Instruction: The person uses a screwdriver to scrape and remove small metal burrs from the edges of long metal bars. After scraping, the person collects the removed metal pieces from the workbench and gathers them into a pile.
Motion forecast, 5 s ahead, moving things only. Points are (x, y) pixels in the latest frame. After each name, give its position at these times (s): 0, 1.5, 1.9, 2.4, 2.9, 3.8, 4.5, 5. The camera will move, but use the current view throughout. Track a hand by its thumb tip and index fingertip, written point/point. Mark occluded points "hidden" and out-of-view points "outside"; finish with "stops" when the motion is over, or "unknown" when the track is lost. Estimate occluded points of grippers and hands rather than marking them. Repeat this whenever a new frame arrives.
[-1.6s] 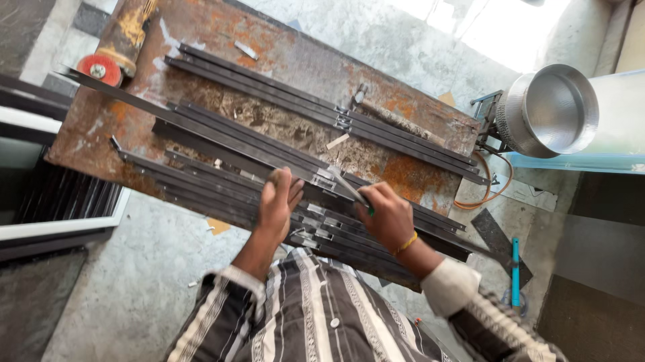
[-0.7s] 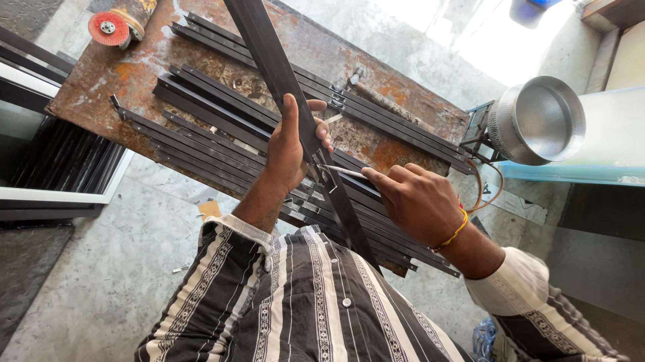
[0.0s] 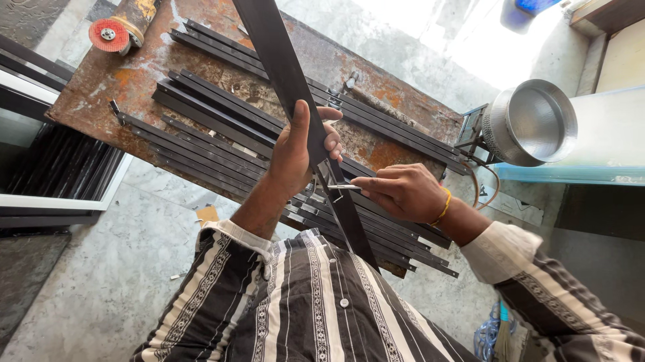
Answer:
green-handled screwdriver: (359, 187) (351, 211) (350, 209) (353, 215) (350, 205) (348, 205) (339, 212) (345, 200)
long black slotted metal bar: (330, 178) (329, 171) (332, 172) (331, 174) (328, 176) (294, 177) (305, 176) (313, 180)
left hand: (296, 105)/(339, 116) (320, 112)/(324, 127) (327, 115)/(329, 130) (324, 118)/(325, 134) (326, 122)/(325, 149) (224, 113)/(284, 99) (248, 109)/(300, 104) (258, 108)/(318, 109)
right hand: (366, 194)/(355, 183) (343, 199)/(338, 189) (339, 198)/(342, 190) (337, 196)/(339, 190) (339, 198)/(339, 193) (353, 213)/(345, 197) (335, 215)/(326, 196) (346, 213)/(332, 191)

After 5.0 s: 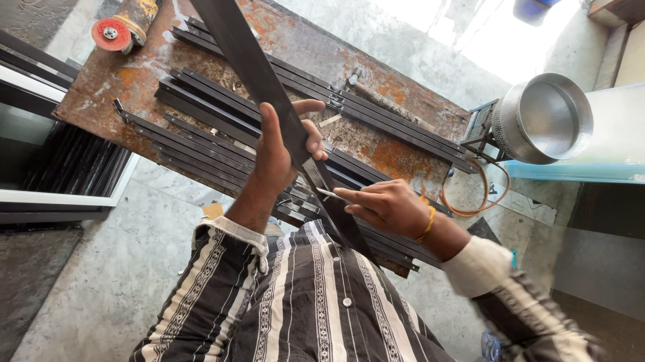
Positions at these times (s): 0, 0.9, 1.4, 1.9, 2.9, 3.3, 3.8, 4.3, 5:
green-handled screwdriver: (348, 200) (350, 199) (354, 213) (349, 212) (350, 208) (351, 205) (353, 213) (378, 184) (603, 264)
long black slotted metal bar: (315, 179) (321, 171) (324, 176) (323, 178) (326, 180) (329, 181) (325, 181) (279, 174) (396, 151)
left hand: (261, 106)/(322, 107) (310, 109)/(313, 125) (312, 110)/(315, 128) (313, 112)/(317, 136) (317, 114)/(319, 132) (320, 117)/(319, 130) (307, 114)/(310, 127) (209, 121)/(250, 122) (320, 125)/(352, 120)
right hand: (349, 213)/(335, 191) (333, 197)/(325, 188) (331, 199)/(330, 192) (329, 193)/(333, 190) (332, 191)/(334, 187) (339, 195)/(338, 190) (335, 201)/(339, 199) (358, 195)/(355, 179) (563, 226)/(566, 216)

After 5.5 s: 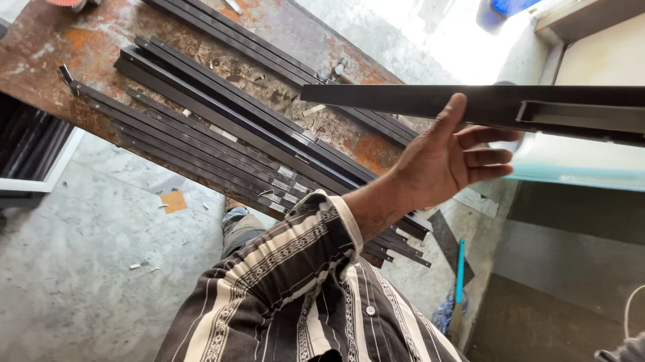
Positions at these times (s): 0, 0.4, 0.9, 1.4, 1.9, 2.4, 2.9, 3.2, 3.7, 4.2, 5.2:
green-handled screwdriver: hidden hidden hidden (563, 195) (390, 174) (375, 149) (342, 103) (337, 87) (364, 153) (368, 193) (336, 167)
long black slotted metal bar: (574, 113) (592, 100) (596, 109) (414, 124) (321, 135) (321, 119) (308, 118) stops
long black slotted metal bar: (317, 88) (317, 88) (317, 88) (317, 88) (317, 88) (317, 88) (326, 74) (320, 70) (304, 118) (298, 139) (296, 142)
left hand: (451, 100)/(497, 120) (467, 95)/(519, 132) (466, 105)/(496, 137) (379, 118)/(382, 97) (302, 119)/(300, 131) (259, 152)/(263, 150) (239, 182)/(243, 182) (246, 177)/(247, 174) (255, 74)/(284, 75) (256, 81)/(275, 73) (254, 78)/(275, 81)
right hand: (547, 210)/(546, 207) (535, 147)/(535, 147) (483, 110)/(485, 115) (571, 147)/(541, 154) (378, 173)/(381, 160) (364, 148)/(366, 140) (329, 100)/(330, 94) (326, 91)/(327, 88) (343, 145)/(335, 139) (381, 203)/(370, 182) (358, 186)/(336, 171)

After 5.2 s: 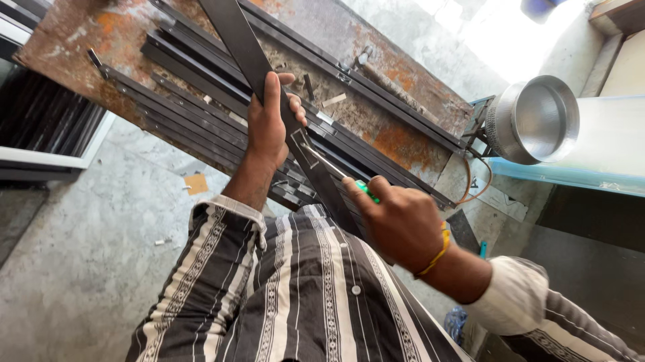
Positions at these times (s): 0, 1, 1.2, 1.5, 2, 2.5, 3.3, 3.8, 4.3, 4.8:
green-handled screwdriver: (345, 178) (348, 153) (340, 142) (353, 168) (349, 193) (393, 164) (343, 202) (339, 202) (340, 203) (405, 182)
long black slotted metal bar: (305, 151) (317, 156) (322, 161) (305, 162) (298, 169) (290, 167) (292, 159) (292, 156) (308, 163) (318, 159)
left hand: (268, 83)/(290, 85) (286, 83)/(305, 87) (295, 89)/(313, 91) (264, 90)/(285, 92) (251, 103)/(281, 108) (226, 104)/(270, 106) (261, 91)/(270, 91) (268, 96)/(266, 92) (296, 118)/(278, 113) (270, 86)/(303, 96)
right hand: (366, 198)/(345, 182) (358, 165)/(349, 154) (335, 149)/(334, 122) (338, 173)/(352, 166) (348, 203)/(367, 200) (379, 143)/(379, 143) (349, 220)/(344, 196) (340, 211)/(335, 186) (339, 209)/(335, 189) (385, 217)/(385, 212)

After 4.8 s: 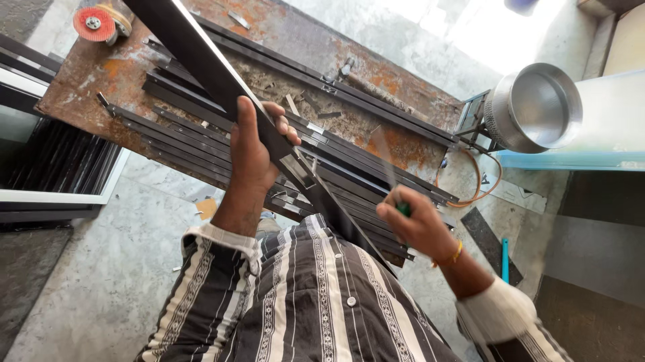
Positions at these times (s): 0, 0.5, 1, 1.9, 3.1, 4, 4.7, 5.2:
green-handled screwdriver: (392, 181) (313, 170) (340, 182) (329, 194) (418, 191) (358, 187) (361, 191) (355, 203)
long black slotted metal bar: (299, 169) (314, 178) (313, 180) (319, 183) (302, 188) (321, 165) (327, 170) (320, 182)
left hand: (242, 105)/(277, 110) (247, 106)/(295, 108) (251, 108)/(298, 110) (264, 112)/(311, 113) (233, 127)/(283, 117) (270, 107)/(292, 105) (316, 152)/(321, 164) (305, 168)/(311, 182)
right hand: (376, 218)/(377, 214) (333, 188)/(325, 168) (329, 187)/(334, 177) (341, 186)/(338, 182) (377, 168)/(382, 166) (345, 228)/(335, 188) (343, 217)/(343, 183) (342, 228)/(334, 199)

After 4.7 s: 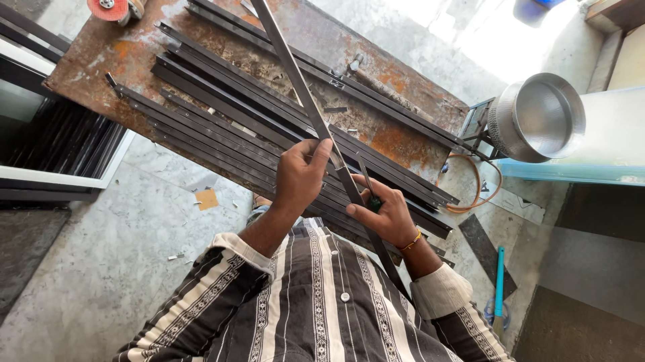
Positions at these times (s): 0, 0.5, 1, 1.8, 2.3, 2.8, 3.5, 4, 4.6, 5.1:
green-handled screwdriver: (369, 185) (362, 197) (354, 200) (356, 192) (354, 198) (353, 193) (360, 196) (382, 128) (354, 90) (356, 99)
long black slotted metal bar: (337, 161) (329, 172) (316, 165) (315, 168) (316, 170) (317, 165) (309, 170) (354, 114) (336, 117) (336, 117)
long black slotted metal bar: (336, 83) (336, 83) (336, 83) (336, 83) (336, 83) (336, 83) (336, 83) (336, 83) (345, 71) (344, 75)
left hand: (328, 142)/(331, 155) (316, 157)/(320, 172) (314, 164)/(307, 160) (313, 161)/(312, 165) (316, 171)/(316, 173) (322, 172)/(309, 169) (285, 145)/(288, 147) (273, 143)/(269, 139) (271, 174)/(273, 173) (296, 149)/(299, 151)
right hand: (348, 210)/(351, 176) (346, 221)/(340, 192) (339, 220)/(344, 188) (340, 215)/(336, 191) (338, 219)/(343, 199) (339, 216)/(346, 194) (349, 215)/(350, 195) (379, 133)/(379, 129) (353, 99)/(359, 89) (357, 105)/(364, 96)

